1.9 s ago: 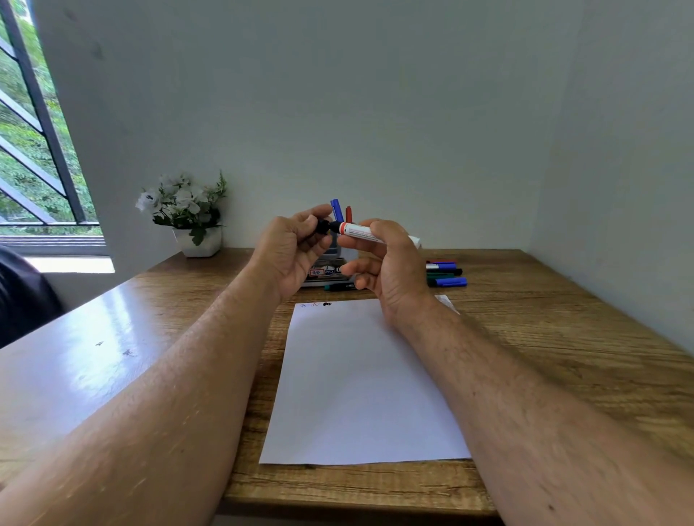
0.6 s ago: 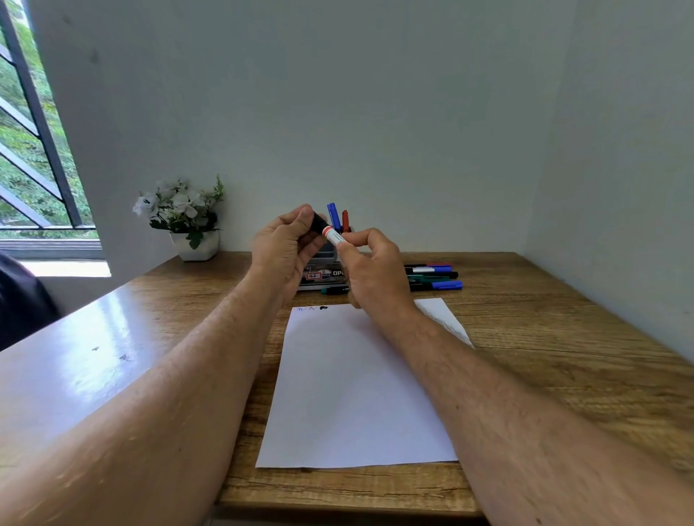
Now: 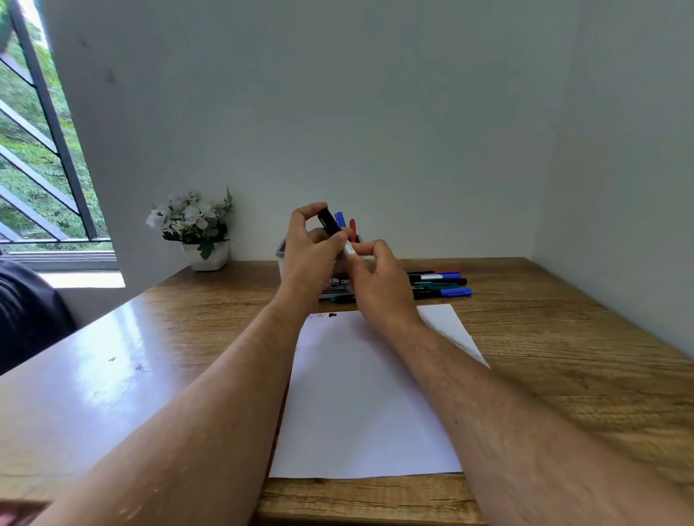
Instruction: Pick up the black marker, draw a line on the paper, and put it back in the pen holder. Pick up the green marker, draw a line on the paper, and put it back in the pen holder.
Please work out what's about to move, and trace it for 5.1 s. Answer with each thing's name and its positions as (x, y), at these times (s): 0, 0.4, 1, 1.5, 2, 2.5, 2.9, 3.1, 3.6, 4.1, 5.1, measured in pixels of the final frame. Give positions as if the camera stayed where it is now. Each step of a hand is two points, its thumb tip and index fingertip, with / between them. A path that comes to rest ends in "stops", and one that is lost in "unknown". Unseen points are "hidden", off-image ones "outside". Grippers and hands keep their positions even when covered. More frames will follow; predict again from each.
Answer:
white marker with black cap: (344, 242) (307, 204) (314, 216) (334, 227) stops
slim black marker with green end: (349, 299) (349, 299) (349, 299) (349, 299) (349, 299) (364, 297) (378, 241) (378, 239) (363, 246) (359, 261) (353, 294)
left hand: (344, 235)/(325, 208) (310, 195)/(276, 172) (307, 205)/(302, 181) (315, 220)/(318, 193) (327, 241)/(340, 237) (335, 254)/(344, 250) (322, 239)/(335, 227) (341, 259)/(364, 243) (319, 243)/(334, 233) (334, 243)/(345, 235) (294, 250)/(312, 250)
right hand: (353, 244)/(352, 246) (352, 268)/(362, 250) (340, 270)/(343, 268) (347, 281)/(346, 273) (397, 296)/(387, 285) (388, 297)/(372, 288) (382, 255)/(382, 242) (372, 242)/(387, 231) (378, 242)/(378, 238) (351, 258)/(349, 268) (372, 283)/(349, 258)

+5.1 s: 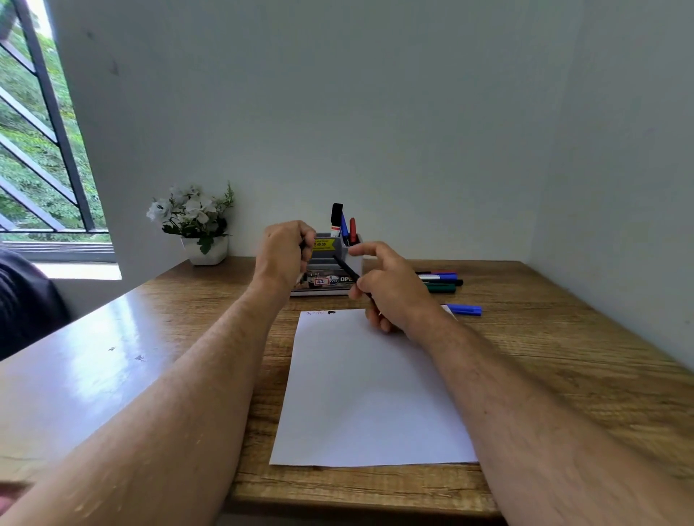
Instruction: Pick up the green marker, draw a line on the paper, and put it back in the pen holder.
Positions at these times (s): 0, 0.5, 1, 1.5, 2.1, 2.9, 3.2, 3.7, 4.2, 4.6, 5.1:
slim black marker with green end: (361, 284) (357, 290) (373, 291) stops
left hand: (296, 246)/(313, 246) (304, 272)/(314, 277) (332, 325)/(326, 315) (331, 322)/(333, 312) (329, 320)/(334, 312) (323, 317)/(336, 312) stops
right hand: (371, 280)/(349, 255) (351, 290)/(346, 282) (357, 290)/(361, 295) (355, 285)/(364, 296) stops

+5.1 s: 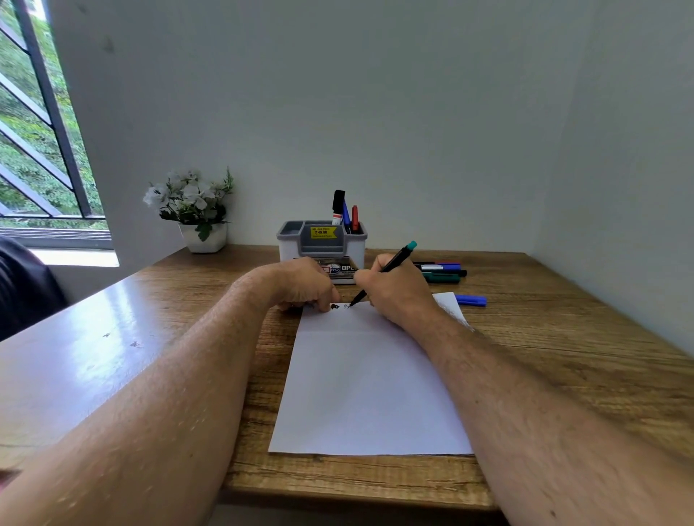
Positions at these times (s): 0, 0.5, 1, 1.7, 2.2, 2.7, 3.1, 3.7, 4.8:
slim black marker with green end: (383, 273) (380, 275) (382, 273) (401, 255) (399, 244) (388, 243) (377, 237) (360, 236) (360, 246)
left hand: (324, 308)/(335, 302) (324, 307)/(335, 301) (323, 308)/(335, 303) (315, 258)/(337, 258) (321, 232)/(334, 218) (330, 238)/(342, 222) (326, 229)/(318, 222) (318, 206)/(315, 206) (324, 219)/(319, 214)
right hand: (354, 273)/(366, 283) (351, 276)/(365, 287) (354, 272)/(363, 283) (374, 255)/(384, 265) (373, 236)/(376, 239) (375, 232)/(368, 235) (363, 237)/(363, 229) (372, 235)/(365, 233) (370, 246)/(360, 245)

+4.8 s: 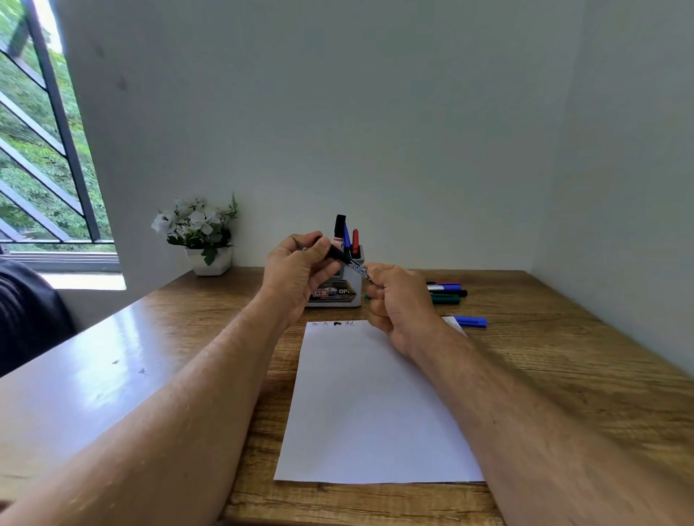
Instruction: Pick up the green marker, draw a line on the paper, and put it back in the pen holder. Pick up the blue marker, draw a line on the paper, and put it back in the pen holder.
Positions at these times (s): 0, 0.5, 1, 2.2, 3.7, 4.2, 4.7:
slim black marker with green end: (361, 270) (334, 248) (273, 185) hidden (283, 243) stops
slim black marker with blue cap: (454, 320) (454, 320) (454, 320) (454, 320) (393, 274) (370, 285) (370, 291)
left hand: (326, 245)/(321, 240) (337, 239)/(311, 216) (292, 194)/(261, 153) (297, 215)/(293, 200) (350, 274)/(362, 282) (329, 253)/(346, 238) (330, 257)/(340, 231)
right hand: (371, 270)/(361, 269) (358, 255)/(349, 257) (319, 292)/(315, 289) (358, 283)/(361, 283) (426, 265)/(416, 254) (363, 276)/(353, 286) (353, 271)/(345, 288)

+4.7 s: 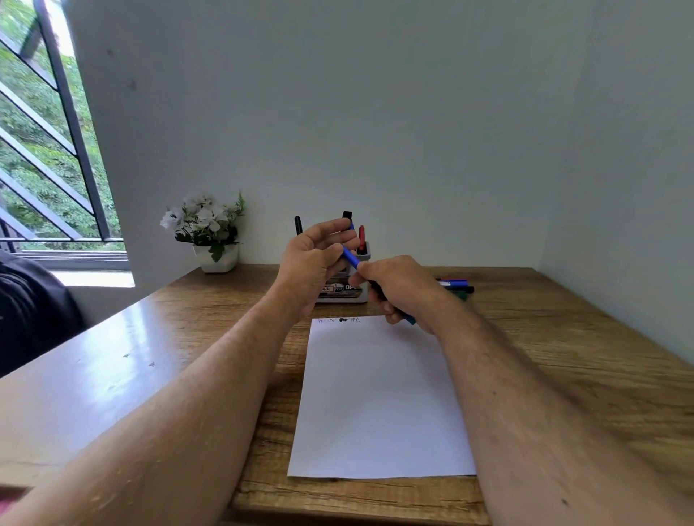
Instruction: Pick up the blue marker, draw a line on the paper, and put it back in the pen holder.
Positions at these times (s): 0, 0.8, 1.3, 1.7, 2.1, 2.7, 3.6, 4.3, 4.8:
slim black marker with blue cap: (377, 286) (368, 268) (397, 283) (383, 288) (399, 282) (401, 289) stops
left hand: (337, 252)/(347, 225) (325, 235)/(333, 218) (321, 265)/(345, 258) (339, 308)/(351, 318) (340, 325)/(357, 321) (341, 326)/(356, 321) (355, 329)/(359, 320) stops
right hand: (360, 266)/(352, 283) (359, 254)/(367, 289) (383, 263)/(375, 271) (396, 288)/(376, 273) (378, 276)/(370, 291) (373, 291)/(375, 304) (374, 291)/(379, 299) stops

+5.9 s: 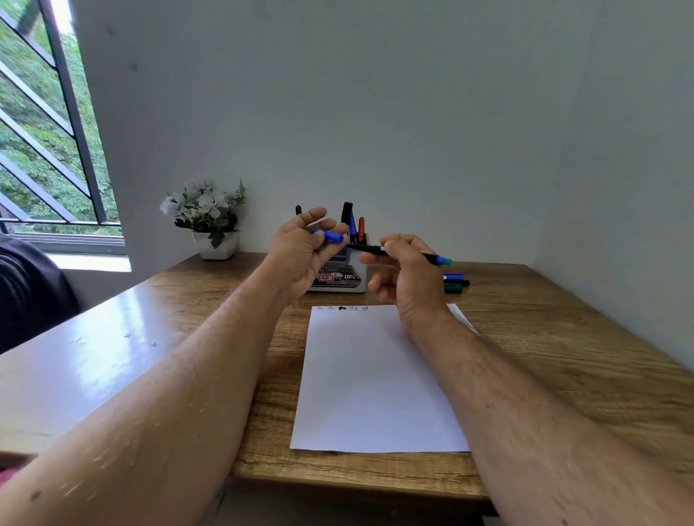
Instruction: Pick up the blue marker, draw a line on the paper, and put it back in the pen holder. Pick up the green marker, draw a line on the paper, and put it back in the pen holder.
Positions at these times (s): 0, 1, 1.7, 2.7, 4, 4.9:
slim black marker with blue cap: (400, 254) (364, 244) (355, 248) (296, 211) (309, 219) (309, 219)
left hand: (320, 236)/(326, 214) (318, 217)/(317, 217) (323, 219)/(321, 216) (298, 202)/(261, 176) (351, 236)/(356, 229) (374, 280)/(376, 278)
right hand: (387, 241)/(379, 243) (377, 244)/(365, 235) (360, 250)/(361, 252) (350, 245)/(354, 255) (389, 283)/(386, 290) (407, 285)/(409, 277)

